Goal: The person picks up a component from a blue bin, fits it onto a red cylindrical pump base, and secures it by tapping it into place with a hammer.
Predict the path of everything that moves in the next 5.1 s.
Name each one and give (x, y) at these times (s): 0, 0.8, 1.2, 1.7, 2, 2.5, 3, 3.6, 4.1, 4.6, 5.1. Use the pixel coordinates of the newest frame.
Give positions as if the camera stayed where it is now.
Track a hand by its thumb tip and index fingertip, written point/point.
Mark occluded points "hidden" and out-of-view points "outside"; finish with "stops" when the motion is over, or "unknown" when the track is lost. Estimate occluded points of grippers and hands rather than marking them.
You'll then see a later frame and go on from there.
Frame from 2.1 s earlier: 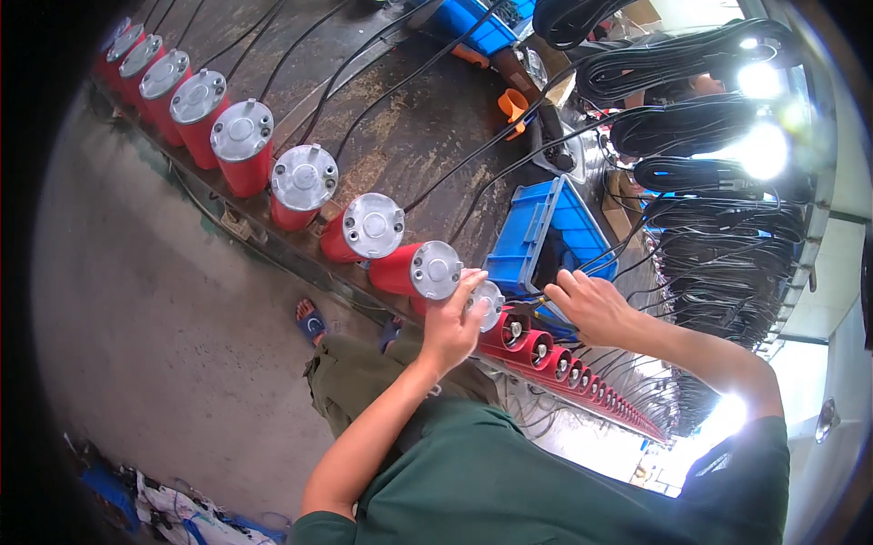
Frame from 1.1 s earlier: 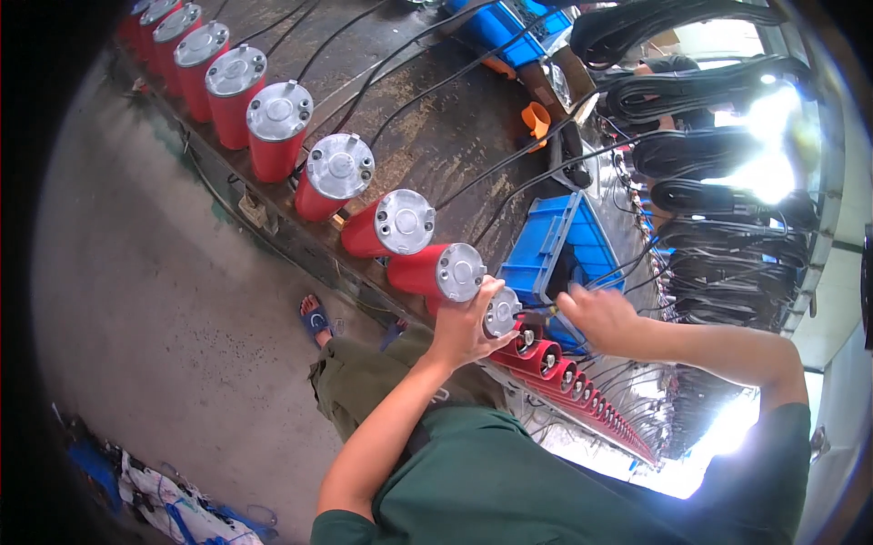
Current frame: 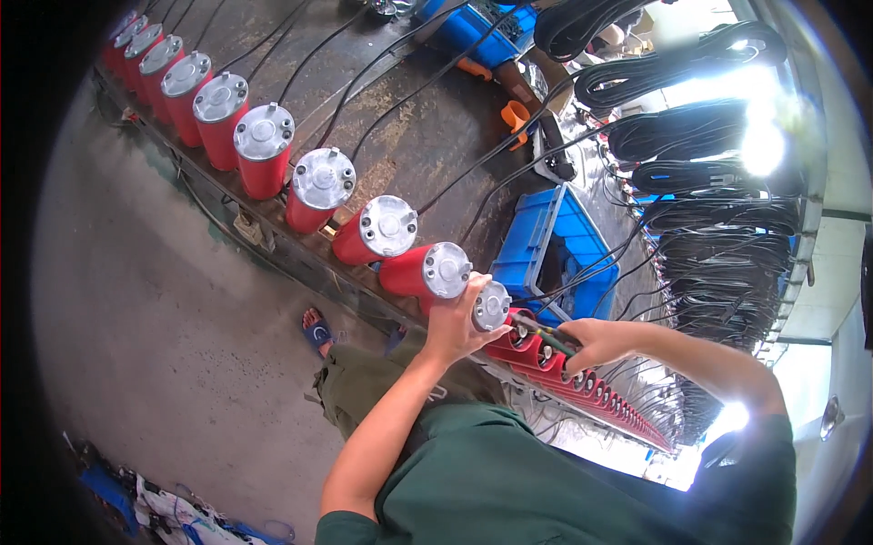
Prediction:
green-handled pliers: (546, 334) (581, 301) (587, 309) (561, 280) (548, 297) (561, 283) hidden hidden hidden hidden hidden
round silver pump end cap: hidden hidden hidden hidden hidden (567, 242) (542, 314) (569, 322) (586, 332) (581, 316) (550, 338)
left hand: (505, 328)/(489, 278) (483, 322)/(477, 284) (474, 326)/(465, 275) (596, 280)/(603, 272) (547, 271)/(549, 253) (569, 258)/(569, 228) (550, 321)/(542, 283) (571, 307)/(571, 291) (585, 348)/(588, 303) (582, 327)/(578, 285) (536, 338)/(546, 308)
right hand: (566, 369)/(559, 356) (584, 305)/(593, 322) (565, 288)/(563, 307) (562, 264)/(556, 270) (539, 290)/(546, 300) (558, 276)/(555, 280) (500, 261)/(494, 255) (594, 283)/(591, 277) (595, 319)/(599, 308) (556, 301)/(559, 295) (511, 271)/(512, 268)

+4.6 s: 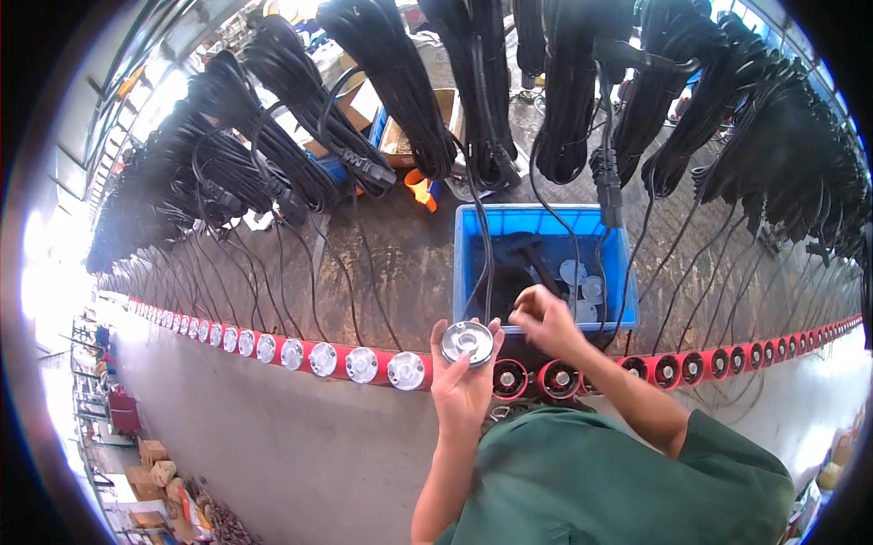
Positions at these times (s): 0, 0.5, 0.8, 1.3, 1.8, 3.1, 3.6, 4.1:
round silver pump end cap: (467, 343) (428, 383) (408, 405) (394, 417) (396, 417) (419, 412) (470, 395) (458, 375)
left hand: (466, 355)/(444, 319) (398, 391)/(404, 363) (381, 414)/(385, 388) (370, 425)/(372, 402) (373, 422)/(376, 400) (403, 414)/(403, 392) (472, 421)/(440, 393) (479, 394)/(431, 364)
right hand: (511, 319)/(520, 308) (524, 294)/(523, 291) (531, 288)/(530, 284) (530, 298)/(530, 298) (462, 379)/(454, 364) (463, 405)/(451, 377) (485, 395)/(485, 380) (469, 372)/(472, 364)

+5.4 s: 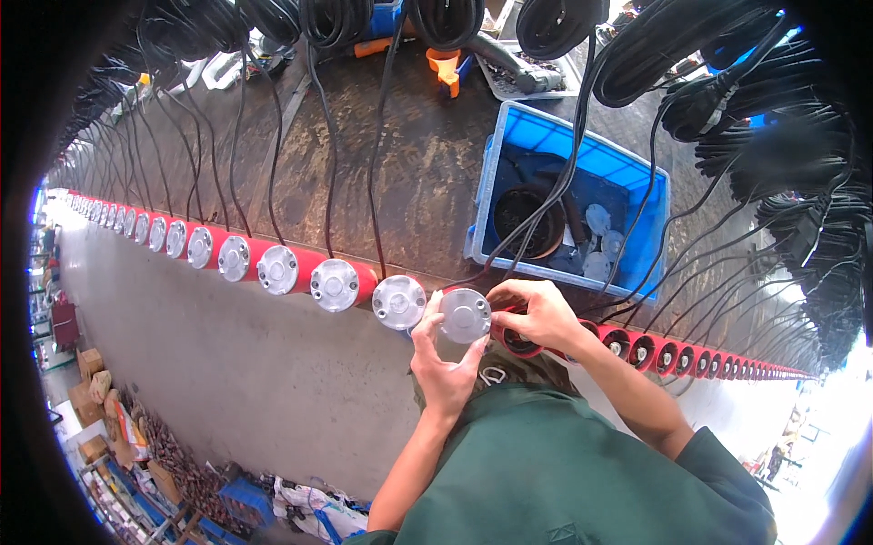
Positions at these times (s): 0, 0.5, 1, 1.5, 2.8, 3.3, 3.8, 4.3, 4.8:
black-handled hammer: (570, 211) (570, 211) (570, 211) (570, 211) (570, 211) (584, 200) (594, 195) (518, 303) (513, 299)
left hand: (484, 338)/(442, 313) (483, 338)/(443, 313) (483, 340)/(441, 313) (480, 337)/(457, 312) (479, 335)/(467, 311) (483, 332)/(464, 301) (502, 319)/(440, 286) (497, 309)/(443, 281) (502, 312)/(445, 282)
right hand: (493, 318)/(489, 300) (492, 317)/(488, 300) (490, 317)/(488, 301) (489, 317)/(487, 302) (492, 306)/(486, 294) (573, 212)/(580, 202) (578, 218)/(587, 235) (523, 336)/(530, 323) (519, 335)/(525, 323)

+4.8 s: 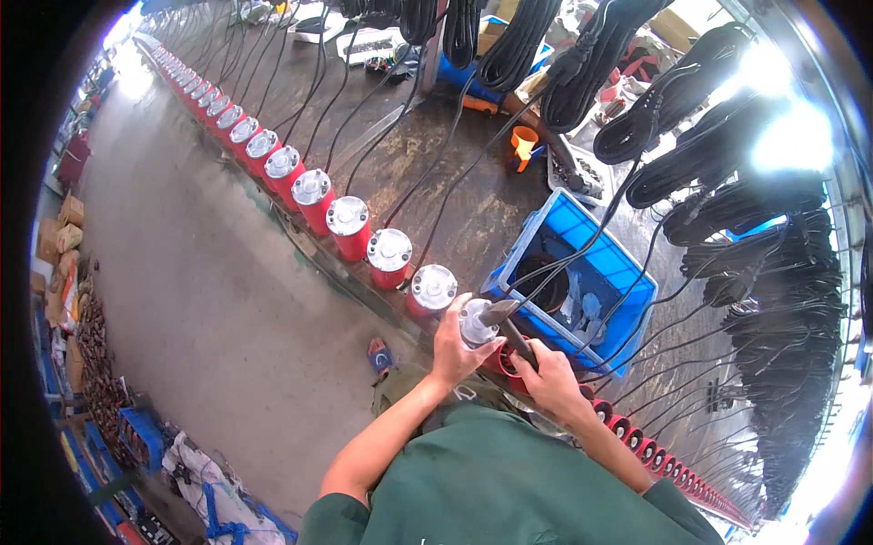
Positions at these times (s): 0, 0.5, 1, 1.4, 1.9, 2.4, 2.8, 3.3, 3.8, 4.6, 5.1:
round silver pump end cap: (477, 322) (479, 321) (483, 321) (483, 320) (484, 320) (484, 320) (484, 321) (479, 322) (467, 324) (456, 316) (474, 322)
black-handled hammer: (513, 331) (507, 338) (524, 318) (538, 315) (514, 336) (515, 333) (518, 346) (506, 341) (577, 308) hidden hidden
left hand: (500, 339)/(468, 295) (501, 340)/(468, 295) (504, 341)/(469, 295) (503, 342)/(468, 295) (501, 340)/(467, 295) (501, 339)/(468, 294) (503, 344)/(468, 295) (498, 343)/(468, 293) (485, 345)/(462, 298) (476, 325)/(459, 299) (564, 335)/(551, 316)
right hand: (511, 357)/(517, 352) (507, 358)/(514, 356) (522, 347)/(528, 348) (529, 344)/(536, 344) (513, 352)/(520, 351) (513, 355)/(521, 359) (511, 365)/(520, 364) (506, 360)/(515, 361) (560, 323)/(555, 331) (532, 247)/(534, 246) (618, 316)/(603, 319)

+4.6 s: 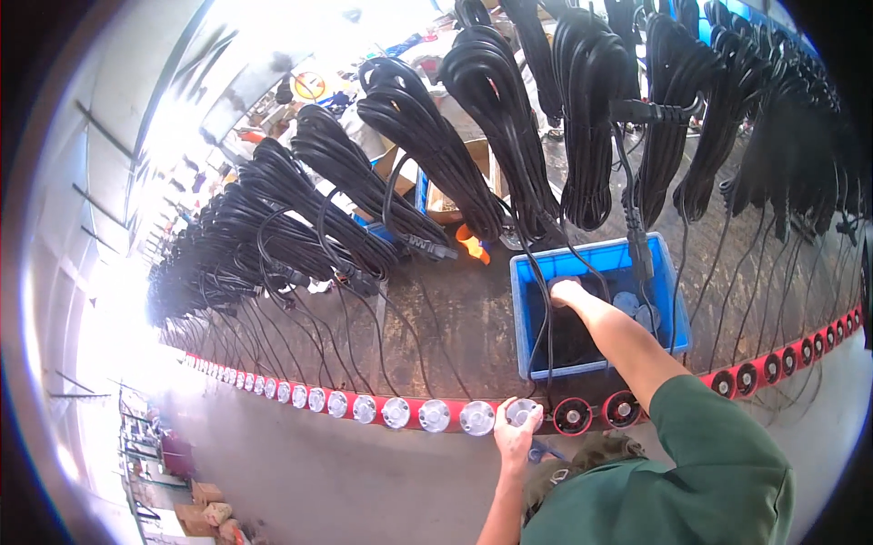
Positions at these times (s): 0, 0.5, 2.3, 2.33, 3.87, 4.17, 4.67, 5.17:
green-handled pliers: hidden (598, 314) (578, 413) (575, 418) (515, 431) (550, 400) (568, 409) (553, 423)
round silver pump end cap: (521, 413) (525, 415) (538, 413) stops
left hand: (539, 408)/(517, 397) (596, 371)/(579, 363) (572, 420)/(530, 395) stops
right hand: (553, 298)/(555, 294) (620, 325)/(614, 335) (593, 441)/(598, 428) (585, 454)/(596, 443) (515, 417)/(519, 428) (572, 442)/(580, 429) (590, 412)/(582, 399) (573, 437)/(551, 417)

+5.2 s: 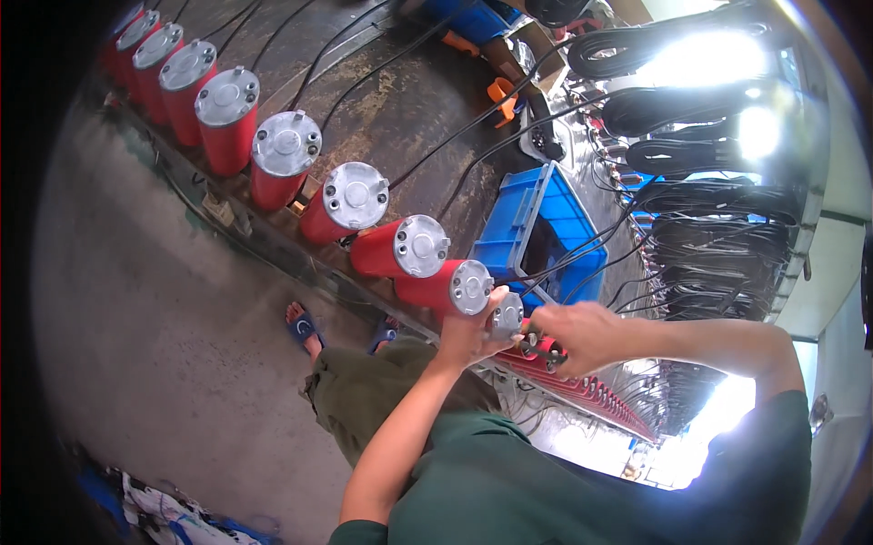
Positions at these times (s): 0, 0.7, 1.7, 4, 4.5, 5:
green-handled pliers: (537, 341) (528, 329) (524, 299) (568, 279) hidden hidden
round silver pump end cap: hidden hidden hidden (542, 244) (554, 205) (482, 177)
left hand: (516, 339)/(507, 291) (516, 336)/(509, 291) (512, 338)/(502, 289) (544, 254)/(544, 233) (582, 180)/(556, 168) (498, 182)/(484, 158)
right hand: (561, 366)/(542, 334) (540, 355)/(537, 356) (562, 298)/(549, 284) (564, 282)/(559, 279) (518, 248)/(524, 242) (496, 230)/(491, 224)

